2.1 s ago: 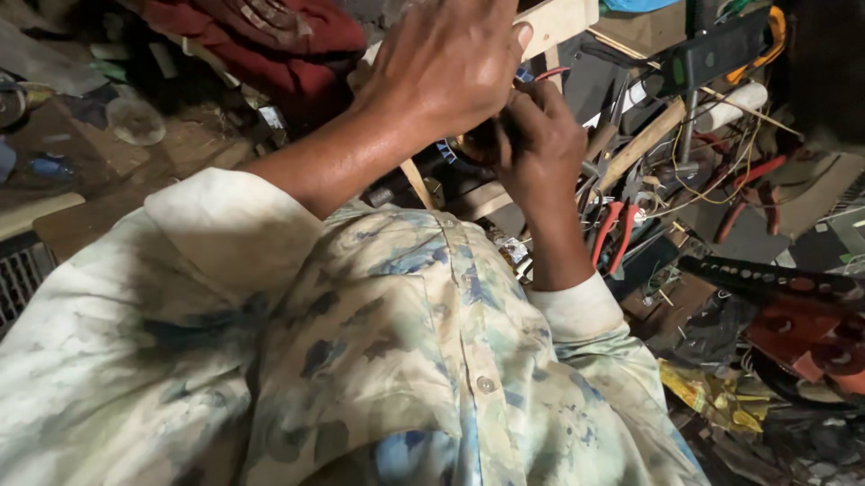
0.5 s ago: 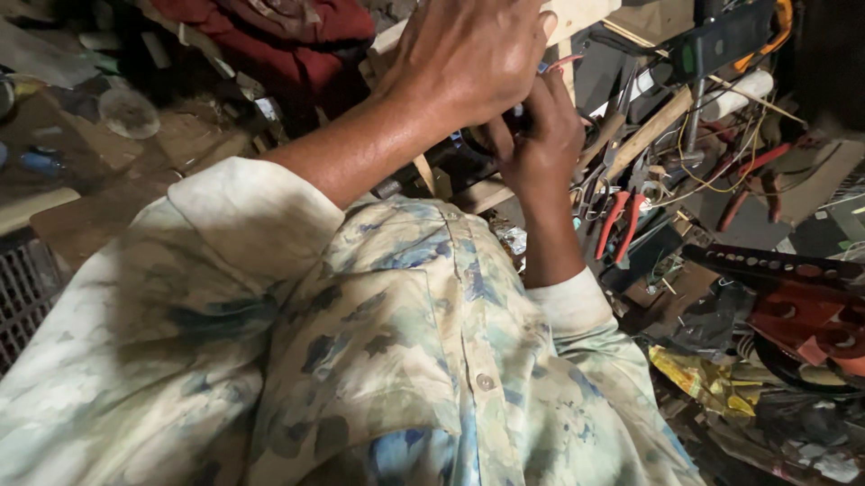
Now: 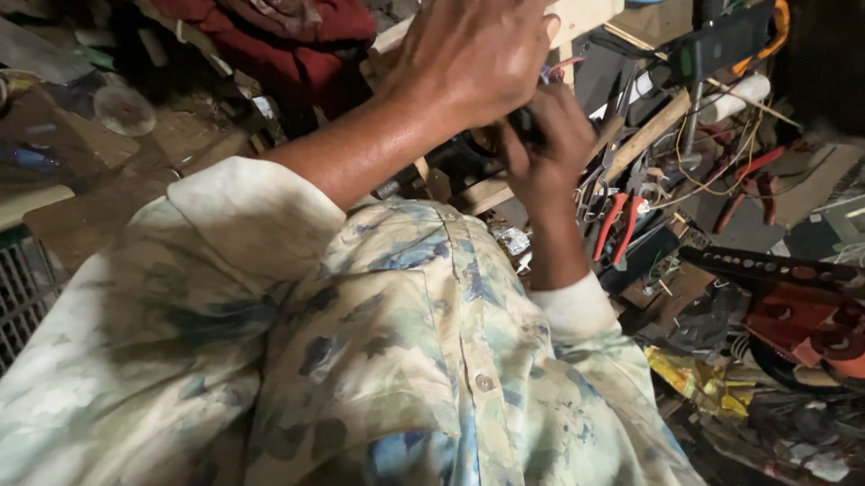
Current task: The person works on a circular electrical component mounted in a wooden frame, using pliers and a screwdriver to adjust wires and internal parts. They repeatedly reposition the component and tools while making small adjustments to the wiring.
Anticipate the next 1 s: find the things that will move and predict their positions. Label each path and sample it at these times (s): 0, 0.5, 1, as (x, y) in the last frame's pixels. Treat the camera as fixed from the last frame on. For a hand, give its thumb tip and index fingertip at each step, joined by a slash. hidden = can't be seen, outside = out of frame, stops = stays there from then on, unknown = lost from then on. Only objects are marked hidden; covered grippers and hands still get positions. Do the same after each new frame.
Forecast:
right hand: (502, 113)/(516, 88) (494, 100)/(498, 83) (503, 116)/(507, 92)

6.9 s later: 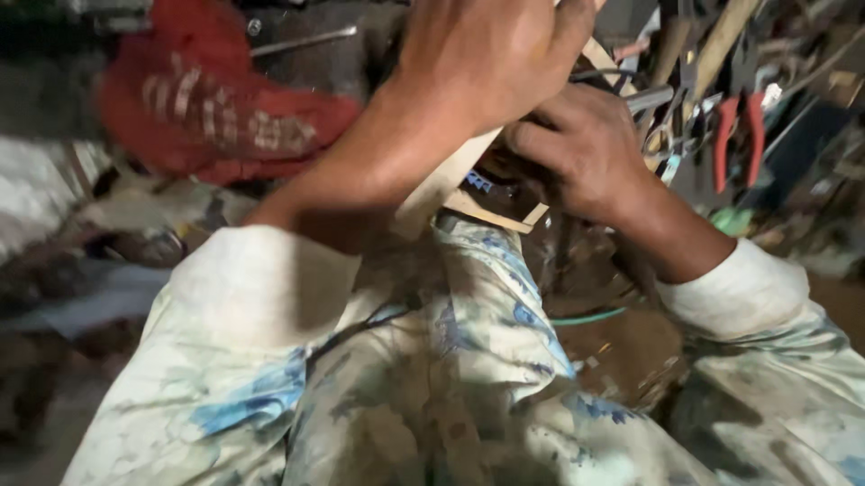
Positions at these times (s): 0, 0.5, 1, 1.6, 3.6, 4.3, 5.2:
wooden frame with mounted motor stator: (457, 169) (481, 71) (476, 73) (471, 84) (438, 153) (479, 114) (476, 124)
metal socket wrench: (643, 100) (627, 36) (604, 39) hidden hidden (571, 219) (514, 158)
left hand: (588, 0)/outside (425, 109)/(381, 73) (430, 101)/(376, 67) (427, 118)/(352, 89) (387, 131)/(326, 77) (578, 249)/(577, 223) (480, 197)/(483, 147)
right hand: (511, 164)/(507, 134) (511, 133)/(485, 119) (491, 118)/(475, 118) (506, 131)/(493, 101) (729, 216)/(721, 216) (723, 201)/(622, 180) (518, 177)/(528, 140)

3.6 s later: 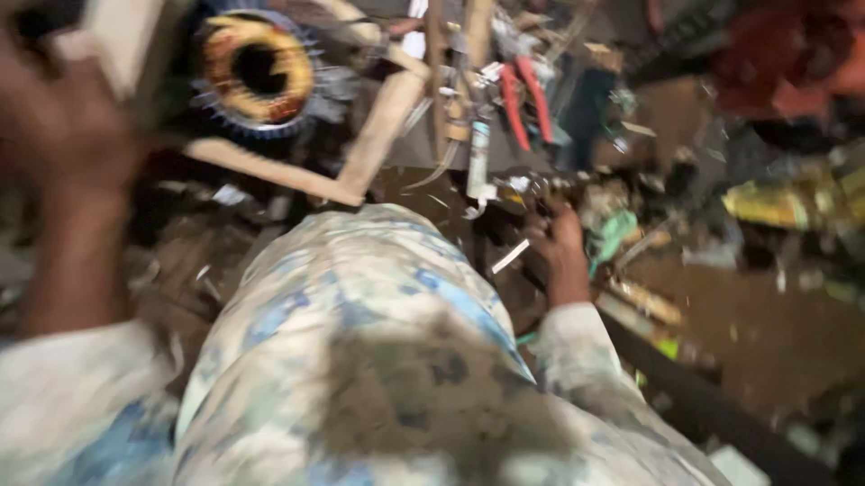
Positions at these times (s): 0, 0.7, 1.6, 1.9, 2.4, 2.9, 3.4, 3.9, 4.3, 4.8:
wooden frame with mounted motor stator: (203, 101) (183, 27) (186, 39) (206, 42) (261, 75) (264, 79) (274, 77) (286, 81) (304, 99) (299, 98)
metal socket wrench: hidden (344, 156) (282, 103) (274, 102) hidden hidden hidden hidden hidden hidden
left hand: (106, 56)/outside (349, 179)/(360, 165) (241, 135)/(221, 76) (255, 132)/(250, 89) (294, 157)/(282, 130) (277, 165)/(267, 138) (270, 170)/(261, 142) (276, 166)/(276, 142) (298, 170)/(298, 153) (294, 170)/(295, 154)
right hand: (543, 177)/(537, 178) (415, 88)/(348, 91) (286, 119)/(292, 86) (273, 109)/(285, 86) (271, 104)/(282, 90) (269, 80)/(267, 69) (307, 108)/(293, 78) (315, 116)/(297, 95) (305, 59)/(318, 63) (256, 94)/(264, 58)

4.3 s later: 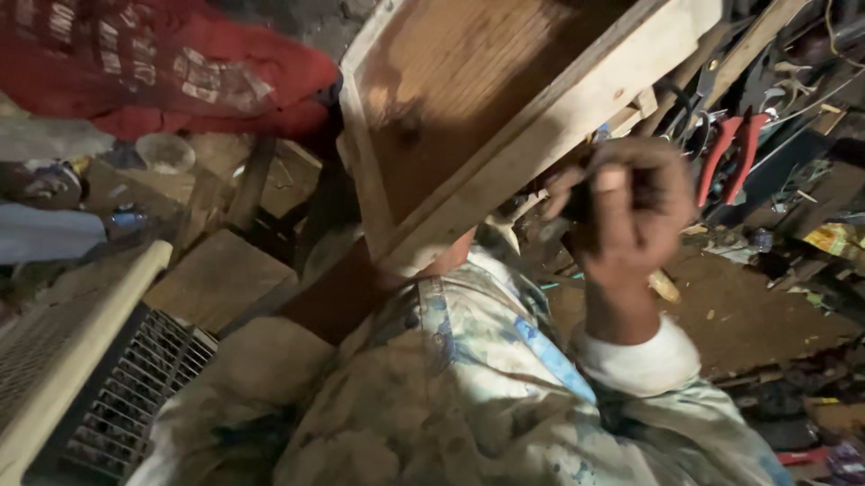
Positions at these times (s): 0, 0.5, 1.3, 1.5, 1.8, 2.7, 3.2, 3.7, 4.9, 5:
wooden frame with mounted motor stator: (514, 128) (511, 129) (506, 120) (503, 122) (505, 121) (508, 113) (508, 115) (507, 114) (494, 85) (499, 92)
metal socket wrench: hidden hidden hidden hidden hidden (670, 143) (537, 219) hidden hidden hidden
left hand: (456, 179)/(475, 175) (453, 179)/(473, 176) (450, 186)/(466, 185) (452, 184)/(466, 183) (428, 196)/(438, 216) (426, 186)/(454, 207) (444, 198)/(448, 181) (436, 190)/(450, 181) (470, 156)/(468, 109) (480, 171)/(490, 142)
right hand: (609, 166)/(610, 160) (514, 168)/(541, 130) (532, 170)/(562, 142) (511, 174)/(530, 138) (547, 167)/(570, 147) (519, 178)/(526, 152) (524, 222)/(557, 210) (528, 172)/(530, 150) (497, 150)/(506, 142) (499, 148)/(509, 139)

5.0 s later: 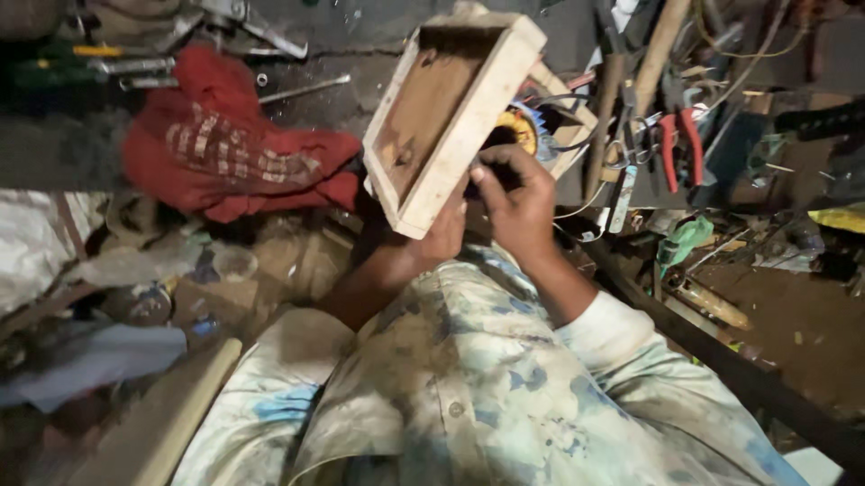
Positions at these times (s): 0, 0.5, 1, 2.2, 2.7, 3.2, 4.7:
wooden frame with mounted motor stator: (466, 128) (465, 113) (464, 111) (473, 136) (468, 134) (468, 135) (464, 104)
metal socket wrench: hidden (487, 170) hidden (468, 255) (480, 248) (475, 150) (488, 168)
left hand: (474, 193)/(472, 165) (463, 195)/(472, 137) (466, 197)/(474, 136) (451, 218)/(466, 147) (456, 220)/(474, 152) (449, 225)/(468, 157) (472, 196)/(471, 134)
right hand: (478, 166)/(484, 158) (497, 176)/(500, 148) (496, 167)/(486, 141) (466, 148)/(482, 136) (501, 153)/(516, 139) (468, 158)/(482, 139) (500, 172)/(506, 155)

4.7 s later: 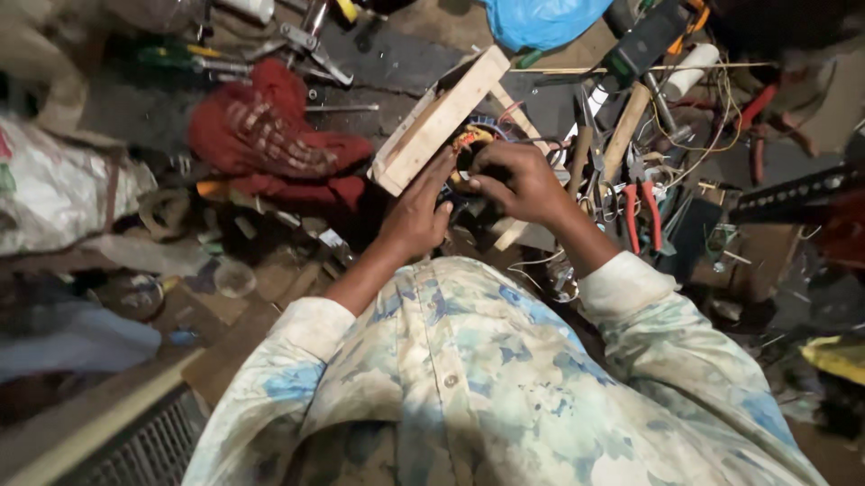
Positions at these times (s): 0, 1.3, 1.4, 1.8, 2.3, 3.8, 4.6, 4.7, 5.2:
wooden frame with mounted motor stator: (453, 124) (455, 130) (457, 132) (456, 141) (453, 148) (451, 149) (455, 135) stops
metal socket wrench: (464, 177) (458, 165) (461, 168) (461, 166) (472, 237) (461, 170) (508, 169) (500, 168) (456, 164)
left hand: (449, 201)/(454, 147) (448, 205)/(458, 159) (446, 205)/(459, 160) (445, 209)/(460, 165) (440, 215)/(456, 174) (435, 218)/(452, 179) (451, 209)/(450, 152) (453, 207)/(452, 152) (457, 213)/(457, 170)
right hand: (473, 183)/(479, 168) (460, 174)/(469, 164) (462, 174)/(470, 166) (466, 174)/(471, 165) (480, 177)/(482, 174) (465, 171)/(476, 162) (505, 175)/(515, 168) (494, 175)/(506, 166) (460, 168)/(471, 149)

